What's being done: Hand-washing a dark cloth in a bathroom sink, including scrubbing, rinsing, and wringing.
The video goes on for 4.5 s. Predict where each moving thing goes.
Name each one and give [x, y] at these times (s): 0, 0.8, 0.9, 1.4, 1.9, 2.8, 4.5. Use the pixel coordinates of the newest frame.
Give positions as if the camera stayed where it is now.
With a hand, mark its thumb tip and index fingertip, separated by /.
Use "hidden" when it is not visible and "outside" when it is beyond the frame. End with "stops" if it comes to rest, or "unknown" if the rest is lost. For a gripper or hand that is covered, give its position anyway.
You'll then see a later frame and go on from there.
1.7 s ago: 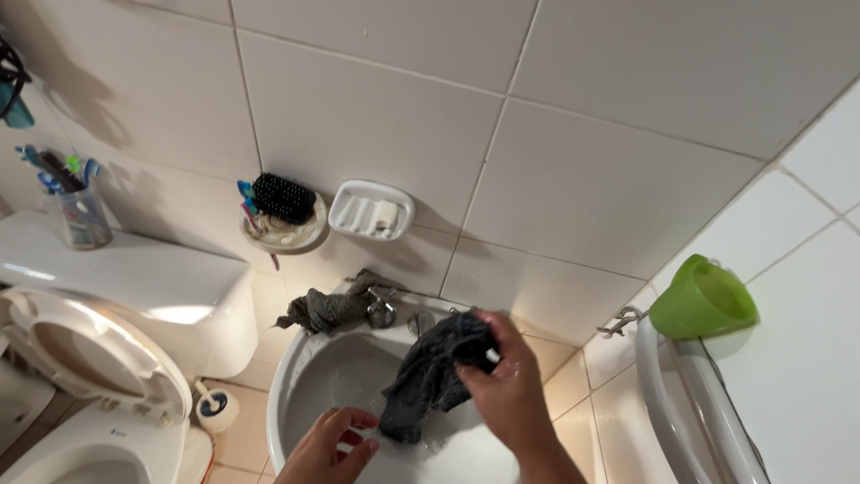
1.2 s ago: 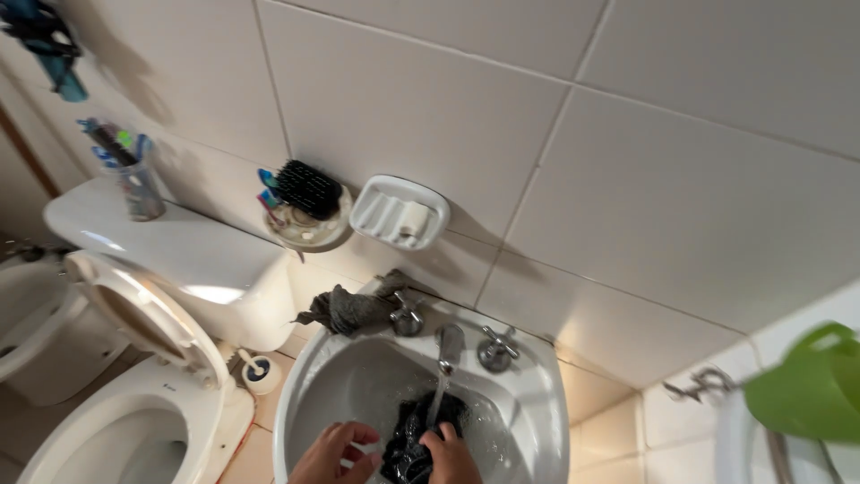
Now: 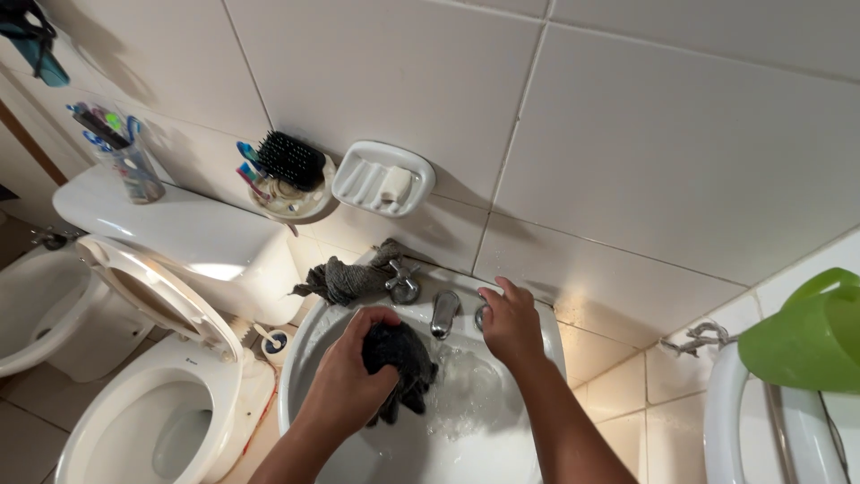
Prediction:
dark wet cloth: [399, 366] [385, 384] [383, 387] [376, 390] [373, 394] [434, 392] [386, 338]
left hand: [382, 374]/[396, 331] [360, 390]/[378, 348] [359, 393]/[377, 350] [347, 395]/[366, 354] [348, 401]/[368, 356] [410, 405]/[431, 354] [390, 306]/[386, 335]
right hand: [488, 309]/[482, 291] [479, 307]/[502, 313] [481, 302]/[507, 279] [482, 314]/[504, 292] [483, 307]/[501, 309] [456, 344]/[406, 360] [365, 332]/[375, 343]

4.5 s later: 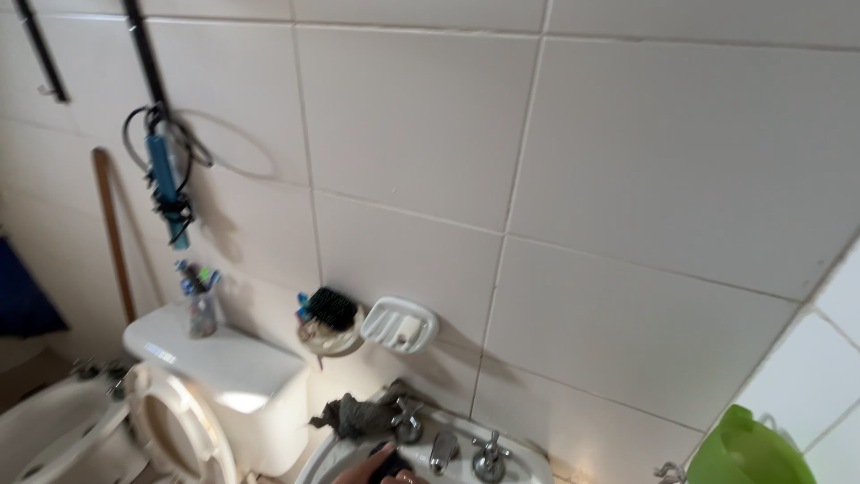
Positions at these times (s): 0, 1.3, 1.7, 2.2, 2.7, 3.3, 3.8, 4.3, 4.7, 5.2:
dark wet cloth: [392, 469] [402, 447] [418, 465] [411, 471] outside outside [365, 454] [413, 471] outside [419, 448]
left hand: [398, 438]/[393, 467] [417, 426]/[385, 406] [408, 449]/[389, 420] [380, 433]/[380, 438] [398, 441]/[388, 455] [414, 472]/[410, 476] [379, 406]/[370, 410] [419, 468]/[398, 443] outside [386, 421]/[389, 425]
right hand: [375, 460]/[383, 471] [445, 442]/[400, 457] [453, 426]/[447, 435] [453, 421]/[449, 431] outside/[355, 482] outside outside/[371, 462] [465, 448]/[416, 457] [440, 463]/[418, 474] [459, 429]/[475, 423]

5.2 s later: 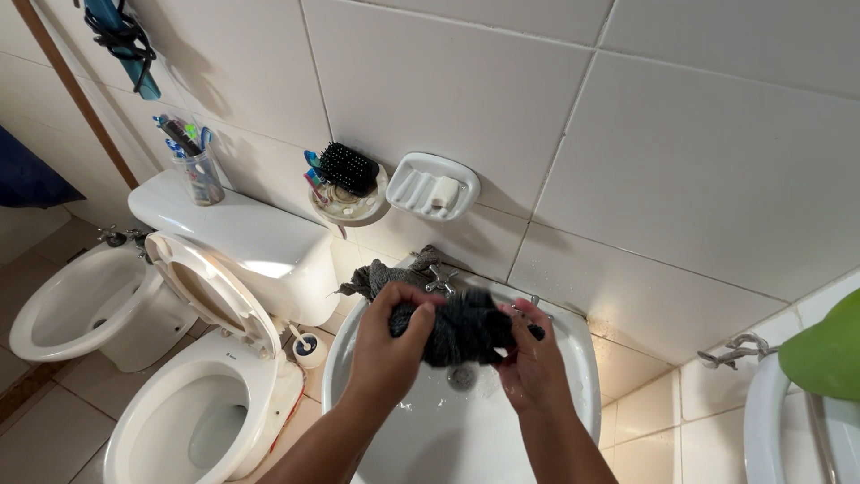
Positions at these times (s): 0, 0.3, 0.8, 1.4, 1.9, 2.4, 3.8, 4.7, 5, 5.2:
dark wet cloth: [461, 329] [488, 335] [465, 328] [418, 345] [425, 382] [433, 389] [326, 360] outside outside outside
left hand: [425, 308]/[429, 311] [507, 373]/[502, 369] [418, 309]/[417, 305] [442, 332]/[471, 331] [456, 342]/[464, 358] [445, 346]/[468, 342] [345, 391]/[345, 370] outside outside outside
right hand: [502, 309]/[517, 299] [533, 283]/[474, 303] [498, 291]/[507, 292] [371, 394]/[372, 413] [381, 411]/[377, 410] [391, 424]/[393, 417] [411, 341]/[400, 326] outside outside outside

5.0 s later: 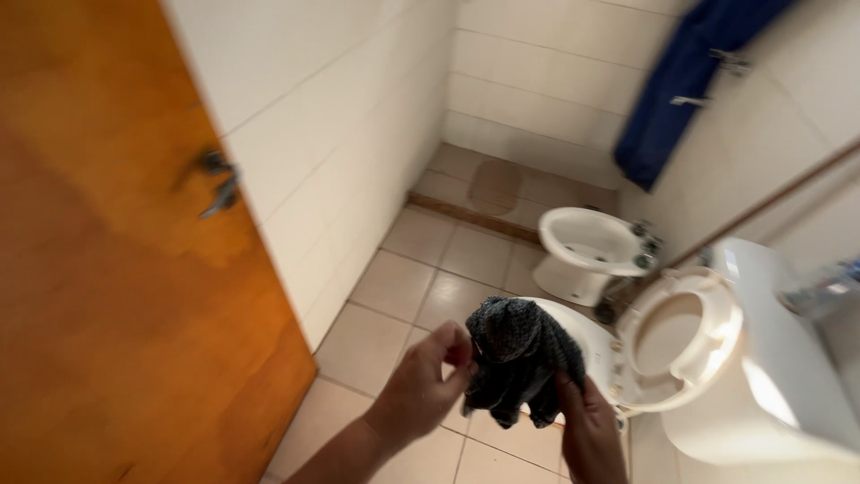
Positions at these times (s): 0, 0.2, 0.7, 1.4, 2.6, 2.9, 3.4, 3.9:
dark wet cloth: [519, 360] [478, 350] [359, 350] outside outside outside outside [356, 444]
left hand: [470, 368]/[465, 366] [407, 357]/[410, 320] [307, 361]/[293, 318] outside/[298, 434] outside outside outside [154, 479]/[193, 388]
right hand: [562, 379]/[549, 373] [529, 358]/[514, 347] [428, 346]/[421, 327] outside outside outside outside [348, 450]/[388, 393]

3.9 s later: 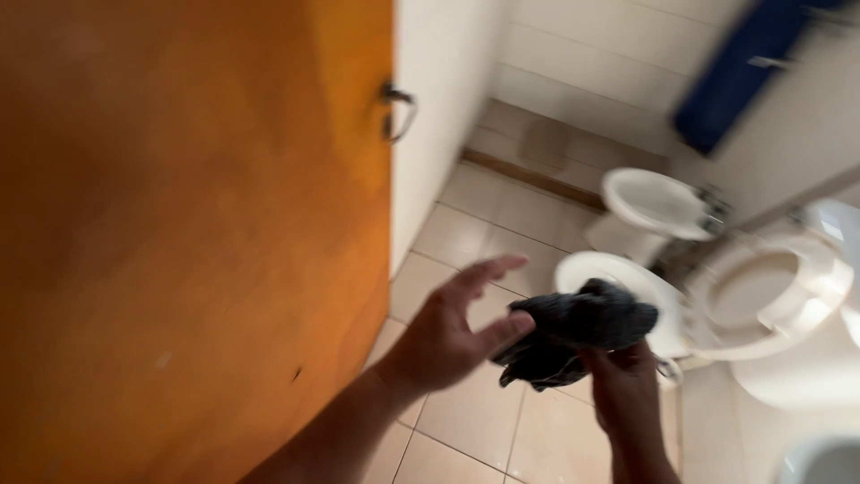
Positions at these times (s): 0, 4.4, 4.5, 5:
dark wet cloth: [575, 333] [600, 406] [582, 412] [554, 390]
right hand: [576, 335]/[597, 295] [623, 393]/[642, 367] [599, 390]/[615, 359] [637, 422]/[647, 401]

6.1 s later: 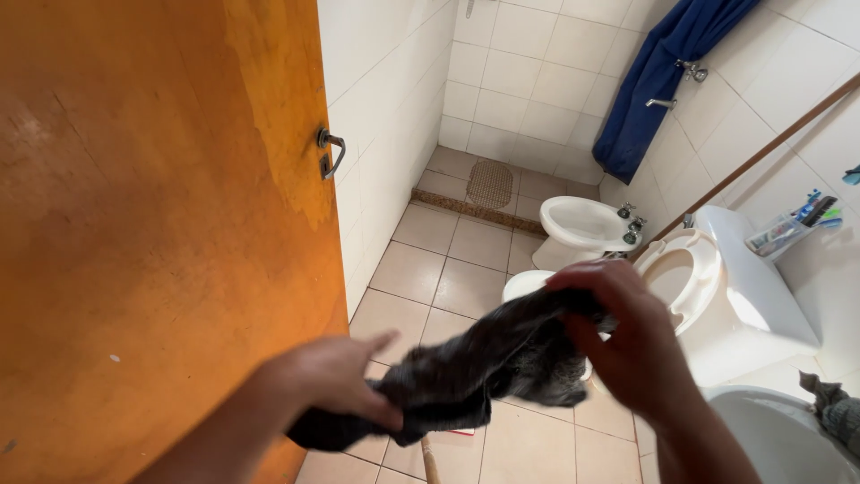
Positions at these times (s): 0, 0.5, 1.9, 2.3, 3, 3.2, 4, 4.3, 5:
dark wet cloth: [464, 370] [515, 389] [467, 370] [478, 388] [493, 359] [474, 358] [530, 413] [558, 439] [588, 409]
wooden-handled floor squeegee: [429, 460] [429, 460] [429, 460] [429, 460] [429, 460] [429, 460] [429, 460] [429, 460] [349, 422]
left hand: [401, 421]/[397, 328] [477, 405]/[494, 348] [361, 338]/[364, 316] [362, 344]/[348, 336] [358, 339]/[343, 325] [353, 317]/[342, 313] [439, 368]/[458, 353] [515, 415]/[557, 398] [380, 438]/[393, 440]
right hand: [569, 316]/[552, 287] [543, 317]/[517, 307] [572, 374]/[595, 348] [610, 356]/[611, 346] [608, 337]/[618, 339] [598, 348]/[603, 340] [605, 389]/[598, 360] [582, 412]/[575, 388] [612, 387]/[612, 375]

